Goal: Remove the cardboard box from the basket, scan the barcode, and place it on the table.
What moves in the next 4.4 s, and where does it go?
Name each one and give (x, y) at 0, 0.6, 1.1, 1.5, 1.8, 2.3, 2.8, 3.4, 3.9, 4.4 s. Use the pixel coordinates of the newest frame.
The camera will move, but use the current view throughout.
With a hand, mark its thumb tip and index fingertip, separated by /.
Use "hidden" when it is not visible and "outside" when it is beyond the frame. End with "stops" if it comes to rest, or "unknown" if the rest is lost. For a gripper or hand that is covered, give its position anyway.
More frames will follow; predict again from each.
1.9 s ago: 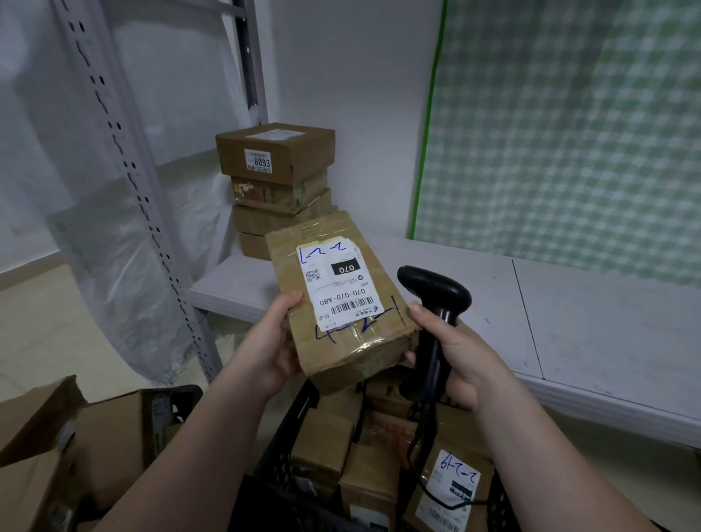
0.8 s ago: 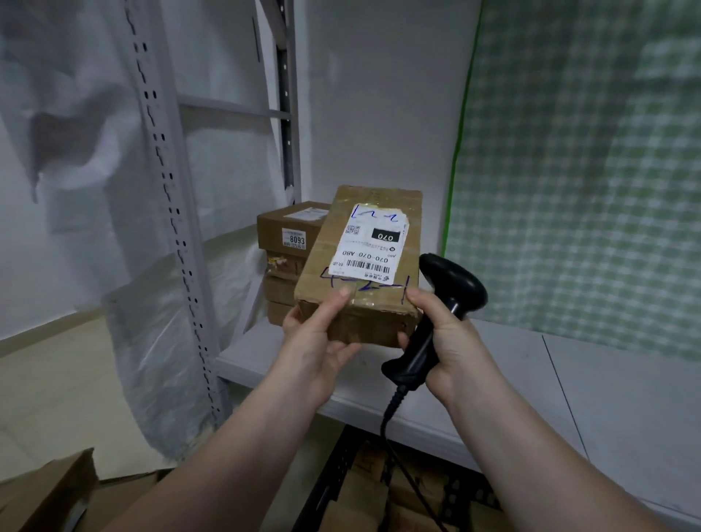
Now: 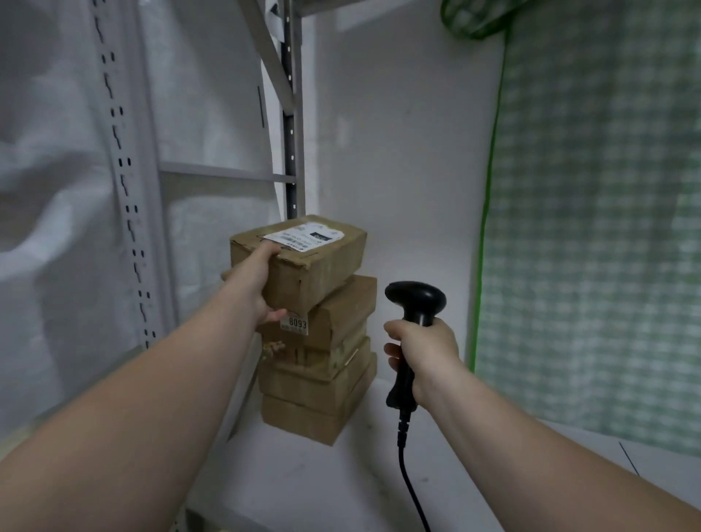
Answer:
black barcode scanner: (412, 335) (412, 346) (472, 475) outside outside outside outside outside outside outside
cardboard box with 070 label: (301, 261) (316, 268) stops
left hand: (287, 240)/(267, 262) (312, 284)/(307, 279) (355, 382)/(358, 375) outside outside outside outside outside outside outside
right hand: (387, 328)/(395, 321) (390, 338)/(397, 332) (436, 473)/(437, 458) outside outside outside outside outside outside outside

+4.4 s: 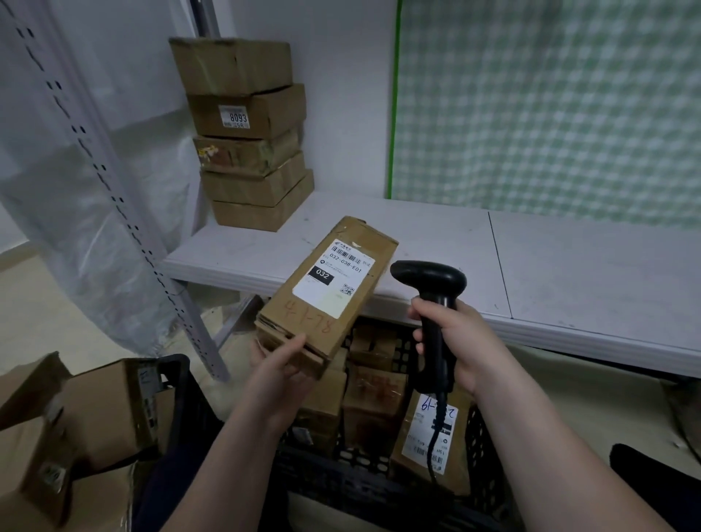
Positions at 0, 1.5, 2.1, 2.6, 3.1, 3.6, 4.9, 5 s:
black barcode scanner: (434, 316) (431, 275) (402, 252) (401, 247) (416, 268) (420, 324) (448, 291) (457, 282)
cardboard box with 032 label: (328, 294) (341, 264) (330, 212) (331, 191) (339, 189) (331, 195) stops
long cardboard box marked 2-2-6: (321, 408) (321, 408) (321, 408) (321, 408) (321, 408) (313, 402) (331, 298) (332, 295)
left hand: (308, 340)/(287, 321) (335, 314)/(299, 302) (346, 264)/(317, 235) (334, 222)/(311, 202) (339, 241)/(318, 210) (339, 382)/(322, 362) (243, 271)/(243, 267) (245, 268)/(246, 266)
right hand: (410, 299)/(408, 300) (411, 247)/(405, 262) (381, 236)/(380, 243) (384, 239)/(384, 238) (398, 262)/(397, 258) (401, 332)/(399, 318) (423, 286)/(425, 278) (431, 276)/(435, 270)

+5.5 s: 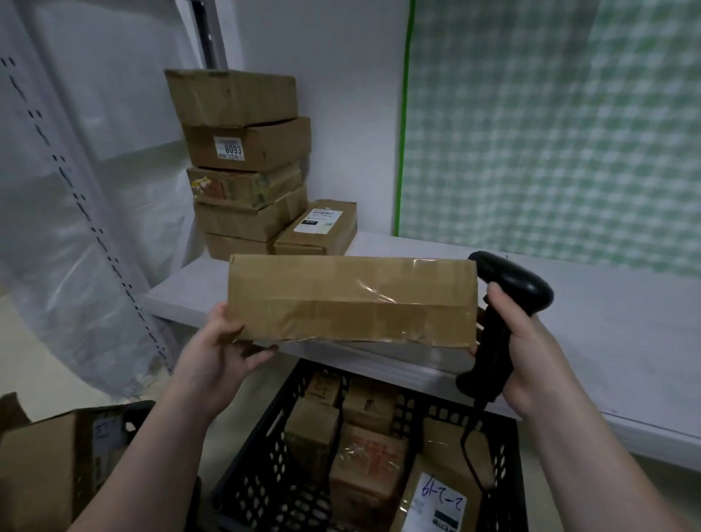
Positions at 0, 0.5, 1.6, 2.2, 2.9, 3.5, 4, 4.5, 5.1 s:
black barcode scanner: (501, 318) (493, 329) (493, 327) (472, 324) (439, 343) (442, 341) (446, 312) (442, 300) (422, 324)
long cardboard box marked 2-2-6: (353, 301) (365, 314) (366, 317) (348, 297) (343, 294) (344, 290) (329, 218) (313, 202) (309, 205)
left hand: (247, 318)/(254, 293) (273, 306)/(280, 304) (279, 309)/(282, 292) (265, 316)/(253, 280) (274, 332)/(252, 278) (274, 327)/(250, 284) (287, 243)/(287, 249) (313, 191)/(288, 219) (315, 269)/(316, 277)
right hand: (484, 287)/(472, 281) (458, 315)/(469, 308) (460, 317)/(469, 305) (446, 311)/(453, 310) (410, 343)/(414, 341) (414, 341)/(418, 335) (426, 307)/(435, 290) (423, 289)/(429, 284) (401, 319)/(407, 310)

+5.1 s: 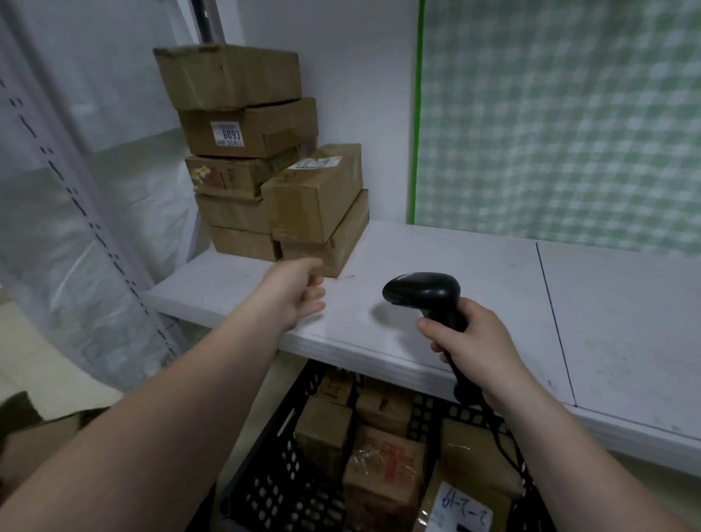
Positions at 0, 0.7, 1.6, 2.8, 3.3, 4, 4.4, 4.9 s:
black barcode scanner: (440, 325) (424, 457) (441, 463) (516, 371) (522, 336) (500, 348) (489, 336) (473, 346)
cardboard box with red print: (383, 474) (385, 477) (388, 495) (328, 339) (360, 276) (402, 312) (353, 289) (342, 298)
left hand: (321, 263)/(321, 271) (378, 505)/(382, 476) (370, 527)/(375, 440) (239, 382)/(264, 326) (355, 351)/(286, 270) (340, 319)/(365, 337) (283, 289)/(292, 288) (286, 294)/(285, 272)
right hand: (417, 319)/(424, 309) (430, 490)/(431, 467) (448, 503)/(452, 479) (480, 363)/(478, 347) (491, 317)/(496, 309) (469, 321)/(463, 310) (457, 327)/(461, 319) (437, 340)/(440, 340)

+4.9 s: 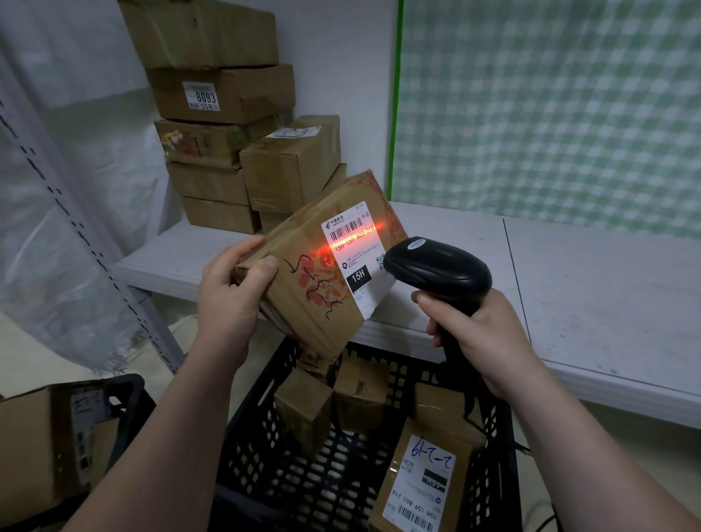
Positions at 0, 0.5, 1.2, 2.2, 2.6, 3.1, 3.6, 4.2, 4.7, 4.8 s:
black barcode scanner: (449, 302) (448, 300) (442, 297) (375, 291) (379, 290) (387, 325) (410, 426) (414, 415) (427, 423) (433, 422)
cardboard box with red print: (325, 263) (325, 261) (325, 256) (192, 261) (196, 248) (194, 229) stops
cardboard box with yellow and white 15H label: (361, 393) (361, 393) (361, 393) (361, 393) (361, 393) (361, 393) (361, 393) (369, 383) (369, 417) (371, 409)
left hand: (273, 254)/(271, 236) (269, 255)/(268, 237) (248, 263)/(253, 258) (149, 245)/(177, 262) (205, 224)/(198, 254) (226, 249)/(230, 270) (310, 394)/(315, 383) (354, 410)/(363, 356) (370, 445)/(361, 385) (375, 436)/(357, 381)
right hand: (417, 297)/(419, 298) (419, 296)/(415, 296) (416, 309)/(414, 291) (351, 299)/(352, 292) (356, 296)/(358, 289) (364, 325)/(365, 318) (395, 447)/(395, 426) (402, 436)/(409, 425) (416, 447)/(423, 439) (421, 449)/(426, 437)

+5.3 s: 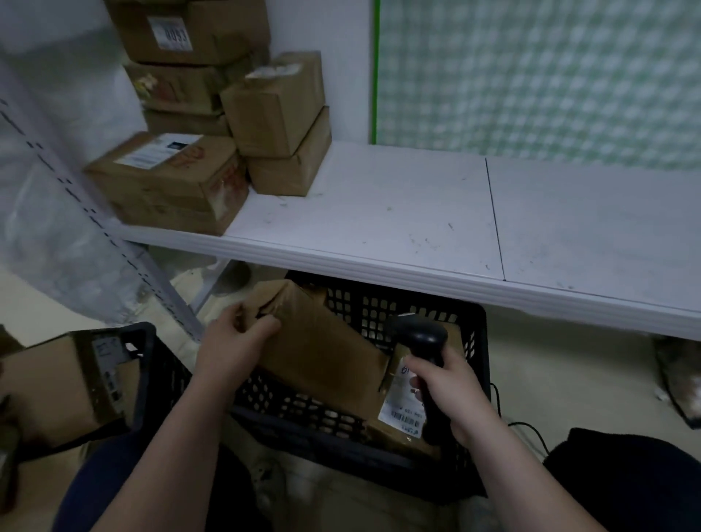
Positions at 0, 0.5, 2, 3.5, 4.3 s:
black barcode scanner: (425, 364) (462, 284) (451, 281) (422, 204) (369, 140)
cardboard box with yellow and white 15H label: (318, 347) (307, 294) (376, 253) (288, 82) (255, 29)
left hand: (280, 315)/(252, 300) (215, 292)/(232, 282) (348, 284)/(343, 276) (245, 121)/(243, 126) (210, 17)/(204, 54)
right hand: (402, 355)/(408, 342) (436, 271)/(434, 265) (425, 259)/(423, 253) (392, 180)/(390, 182) (344, 124)/(344, 126)

